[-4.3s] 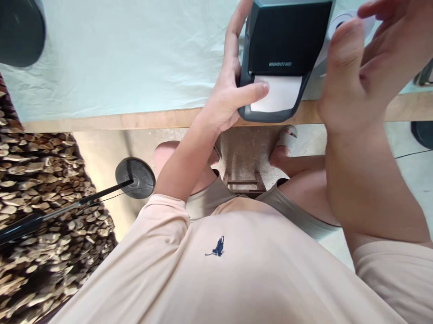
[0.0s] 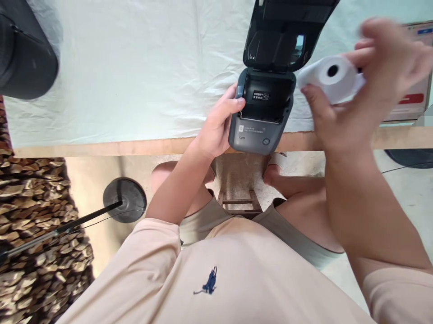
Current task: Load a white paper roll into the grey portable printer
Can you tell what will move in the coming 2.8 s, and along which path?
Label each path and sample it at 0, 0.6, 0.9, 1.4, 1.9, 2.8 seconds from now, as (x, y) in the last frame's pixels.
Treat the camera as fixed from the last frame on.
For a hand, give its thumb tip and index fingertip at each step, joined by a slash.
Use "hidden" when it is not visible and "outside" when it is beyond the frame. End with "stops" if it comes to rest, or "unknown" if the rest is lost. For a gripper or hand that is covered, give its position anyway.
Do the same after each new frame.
white paper roll with small core: hidden (271, 98) (274, 100) (287, 98) (277, 104) (263, 114)
left hand: (243, 99)/(262, 82) (250, 104)/(258, 82) (249, 105)/(257, 83) (251, 106)/(258, 79) (248, 101)/(253, 76) (261, 136)/(236, 63)

